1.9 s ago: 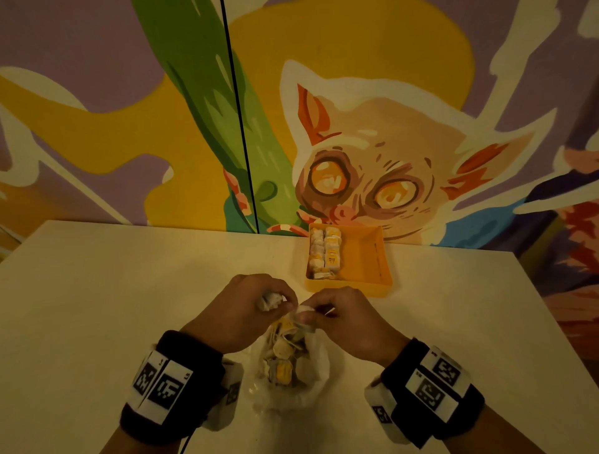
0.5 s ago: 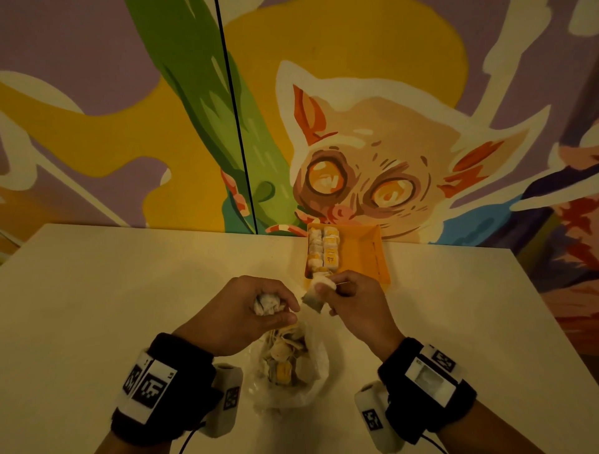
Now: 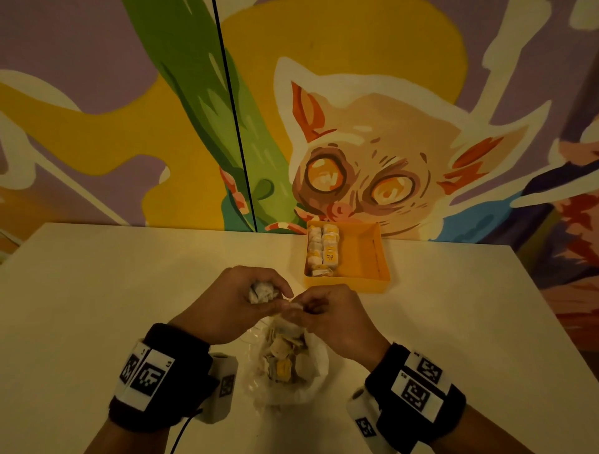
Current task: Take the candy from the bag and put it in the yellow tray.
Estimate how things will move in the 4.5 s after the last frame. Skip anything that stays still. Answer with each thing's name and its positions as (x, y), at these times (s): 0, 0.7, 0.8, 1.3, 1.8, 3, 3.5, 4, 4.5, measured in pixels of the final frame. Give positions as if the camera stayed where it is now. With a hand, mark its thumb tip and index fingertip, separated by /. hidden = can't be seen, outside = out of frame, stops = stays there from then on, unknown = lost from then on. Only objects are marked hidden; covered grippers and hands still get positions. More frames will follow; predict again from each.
bunch of white wrapped candies: (264, 293) (256, 291) (257, 291) (252, 304) (265, 300) (265, 295) (274, 291) (270, 281) (266, 284)
white and yellow wrapped candy: (294, 306) (277, 333) (277, 334) (292, 322) (300, 308) (302, 289) (301, 300) (337, 249) (332, 260)
left hand: (290, 305)/(292, 298) (286, 309)/(288, 296) (286, 307)/(288, 295) (284, 312)/(288, 304) (292, 304)/(295, 307) (296, 296)/(304, 294) (307, 295)/(311, 302) (282, 266)/(289, 270) (274, 269)/(282, 273)
right hand: (285, 310)/(286, 309) (271, 327)/(276, 332) (273, 331)/(270, 331) (287, 315)/(284, 319) (293, 310)/(306, 301) (302, 290)/(303, 279) (306, 295)/(298, 285) (332, 255)/(343, 247) (338, 259)/(332, 257)

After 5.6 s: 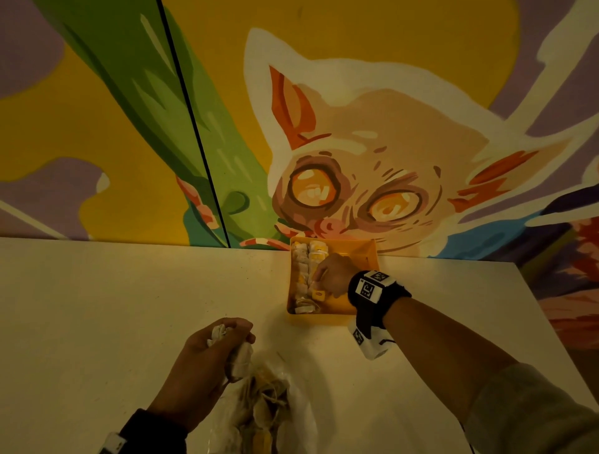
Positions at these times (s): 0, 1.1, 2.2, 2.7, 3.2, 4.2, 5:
bunch of white wrapped candies: (232, 348) (239, 397) (234, 418) (241, 416) (234, 419) (228, 431) (248, 403)
white and yellow wrapped candy: hidden hidden (258, 421) (255, 425) (250, 429) (274, 447) (298, 383)
left hand: (244, 325)/(253, 335) (252, 357)/(259, 383) (248, 387)/(268, 384) (258, 385)/(270, 383) (245, 376)/(261, 376) (241, 387)/(251, 386) (289, 396)/(293, 399)
right hand: (314, 287)/(315, 285) (250, 378)/(258, 367) (270, 408)/(261, 381) (254, 412)/(271, 381) (256, 414)/(264, 411) (272, 412)/(264, 406) (303, 358)/(301, 352)

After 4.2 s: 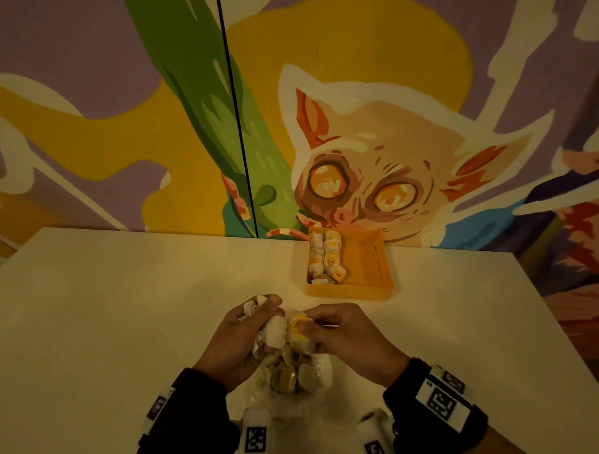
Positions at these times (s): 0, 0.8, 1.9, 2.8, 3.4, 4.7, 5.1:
bunch of white wrapped candies: (268, 328) (281, 311) (280, 286) (273, 298) (267, 312) (280, 331) (293, 331)
white and yellow wrapped candy: (300, 332) (317, 291) (345, 275) (334, 267) (331, 273) hidden hidden
white and yellow wrapped candy: hidden hidden hidden hidden (291, 307) (315, 266) (310, 271)
left hand: (277, 298)/(283, 302) (310, 307)/(313, 312) (300, 278)/(299, 293) (279, 281)/(290, 288) (273, 293)/(282, 294) (304, 329)/(296, 342) (320, 344)/(319, 316)
right hand: (298, 322)/(292, 319) (320, 284)/(319, 283) (343, 270)/(343, 269) (333, 255)/(335, 252) (287, 313)/(294, 308) (311, 264)/(313, 270) (305, 270)/(307, 277)

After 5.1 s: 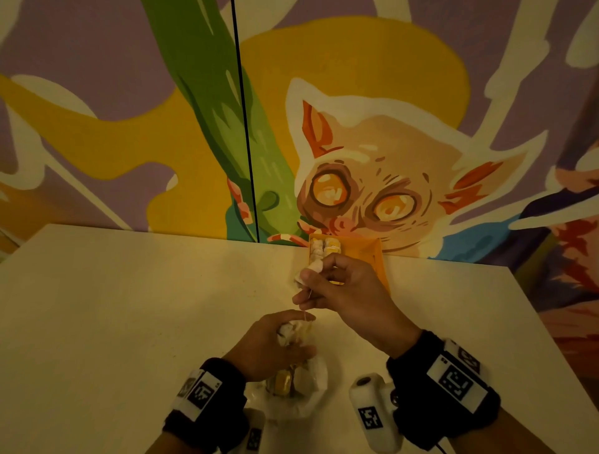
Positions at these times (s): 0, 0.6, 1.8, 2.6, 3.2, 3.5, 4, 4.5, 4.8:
bunch of white wrapped candies: (291, 332) (275, 329) (273, 299) (280, 306) (269, 299) (279, 301) (279, 298) (286, 305) (275, 297)
white and yellow wrapped candy: (310, 273) (326, 279) (304, 298) (312, 287) (303, 287) (311, 285) (304, 279) (313, 294) (339, 274)
left hand: (317, 346)/(317, 319) (294, 327)/(290, 337) (298, 295)/(305, 298) (308, 305)/(314, 296) (299, 302)/(304, 294) (307, 299)/(312, 296) (302, 291)/(306, 301) (310, 303)/(313, 311) (288, 285)/(292, 288)
right hand: (305, 272)/(307, 279) (322, 276)/(337, 287) (300, 299)/(312, 285) (301, 294)/(304, 272) (316, 301)/(311, 294) (323, 293)/(317, 278) (306, 282)/(308, 269) (310, 291)/(309, 287) (340, 267)/(340, 265)

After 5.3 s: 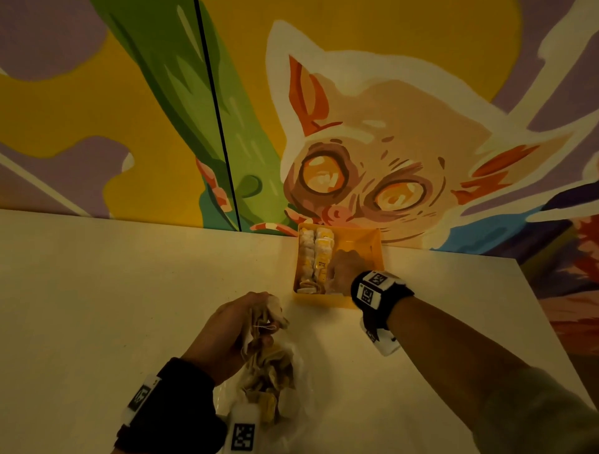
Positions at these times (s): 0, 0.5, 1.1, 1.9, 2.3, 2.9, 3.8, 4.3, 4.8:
bunch of white wrapped candies: (263, 321) (257, 319) (255, 321) (246, 345) (253, 358) (250, 363) (249, 363) (239, 373) (234, 361)
white and yellow wrapped candy: (328, 281) (320, 283) (318, 281) (322, 293) stops
white and yellow wrapped candy: hidden hidden hidden hidden hidden hidden (280, 341) (264, 350) (268, 344)
left hand: (272, 299)/(281, 313) (264, 294)/(275, 308) (260, 292)/(273, 303) (251, 312)/(269, 311) (259, 325)/(282, 321) (265, 333)/(279, 331) (259, 331)/(279, 325) (256, 342)/(288, 340) (249, 338)/(273, 321)
right hand: (331, 275)/(332, 269) (320, 277)/(323, 276) (323, 280)/(324, 271) (256, 352)/(266, 328) (266, 341)/(267, 346) (268, 347)/(277, 347) (275, 342)/(282, 342) (258, 355)/(255, 328) (275, 339)/(285, 339)

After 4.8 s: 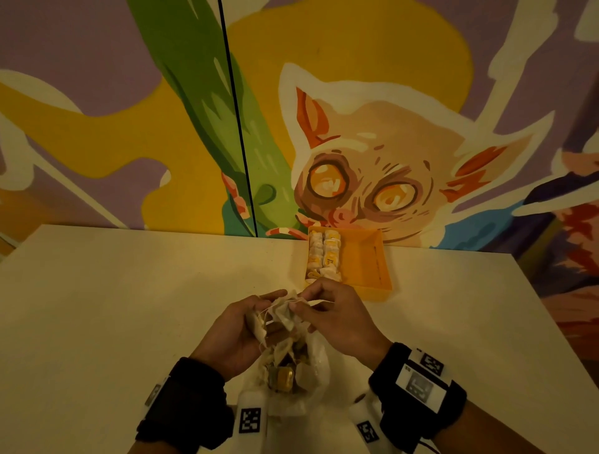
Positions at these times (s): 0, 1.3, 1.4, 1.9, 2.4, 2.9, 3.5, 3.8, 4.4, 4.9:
white and yellow wrapped candy: (286, 310) (334, 273) (332, 274) (331, 276) (328, 274) (337, 275) stops
white and yellow wrapped candy: hidden (265, 317) (265, 317) (261, 316) (264, 313) (269, 318) (289, 315) (288, 325) (289, 310) (305, 308)
left hand: (270, 304)/(289, 294) (273, 300)/(283, 298) (271, 299)/(282, 296) (268, 298)/(278, 296) (270, 292)/(279, 292) (266, 293)/(284, 294) (276, 312)/(285, 309) (269, 306)/(278, 300) (288, 305)/(297, 299) (298, 309)/(307, 310)
right hand: (292, 303)/(300, 303) (339, 276)/(340, 269) (336, 277)/(336, 271) (335, 276)/(336, 271) (326, 280)/(333, 274) (283, 286)/(285, 287) (297, 302)/(297, 301) (293, 310)/(293, 308) (293, 300)/(303, 291) (300, 293)/(301, 289)

